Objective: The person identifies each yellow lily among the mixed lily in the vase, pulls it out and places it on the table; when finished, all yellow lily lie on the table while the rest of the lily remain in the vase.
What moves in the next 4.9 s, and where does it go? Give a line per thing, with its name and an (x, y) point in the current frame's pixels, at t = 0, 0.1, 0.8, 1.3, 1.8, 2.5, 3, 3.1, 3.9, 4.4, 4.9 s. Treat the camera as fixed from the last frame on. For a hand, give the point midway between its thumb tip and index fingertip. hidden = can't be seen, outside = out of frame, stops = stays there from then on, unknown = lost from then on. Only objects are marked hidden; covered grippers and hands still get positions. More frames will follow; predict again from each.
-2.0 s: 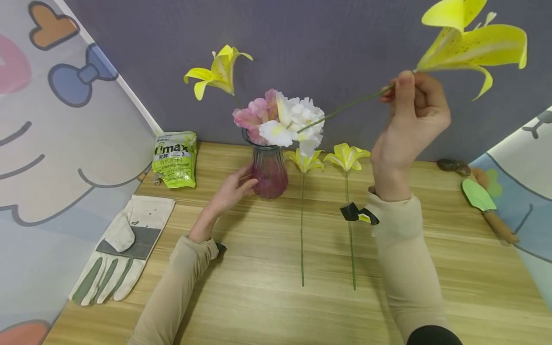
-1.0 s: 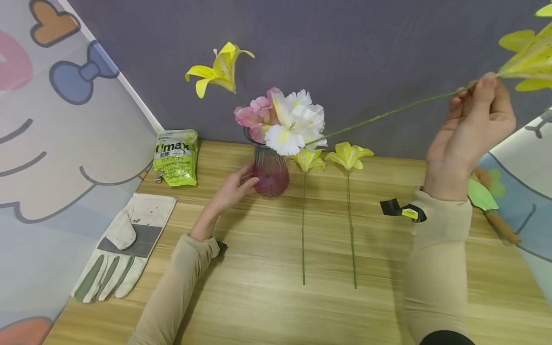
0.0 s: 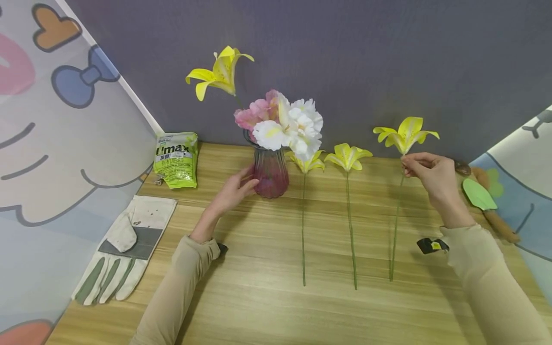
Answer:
yellow lily with green stem: (405, 146) (403, 151) (397, 168) stops
right hand: (408, 157) (406, 162) (405, 178) (400, 179) (407, 170) (357, 134) (298, 139) (285, 140) (231, 113) (236, 95) (232, 99)

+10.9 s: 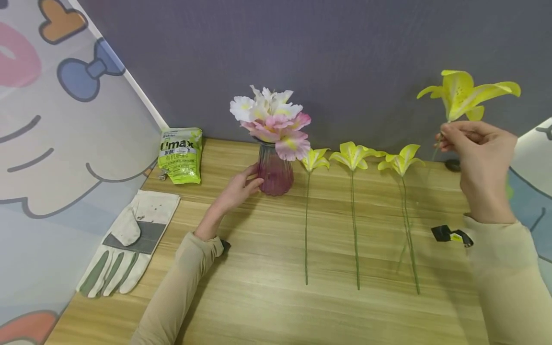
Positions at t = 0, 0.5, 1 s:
yellow lily with green stem: (455, 109) (452, 151) (457, 167)
right hand: (454, 120) (455, 163) (466, 180)

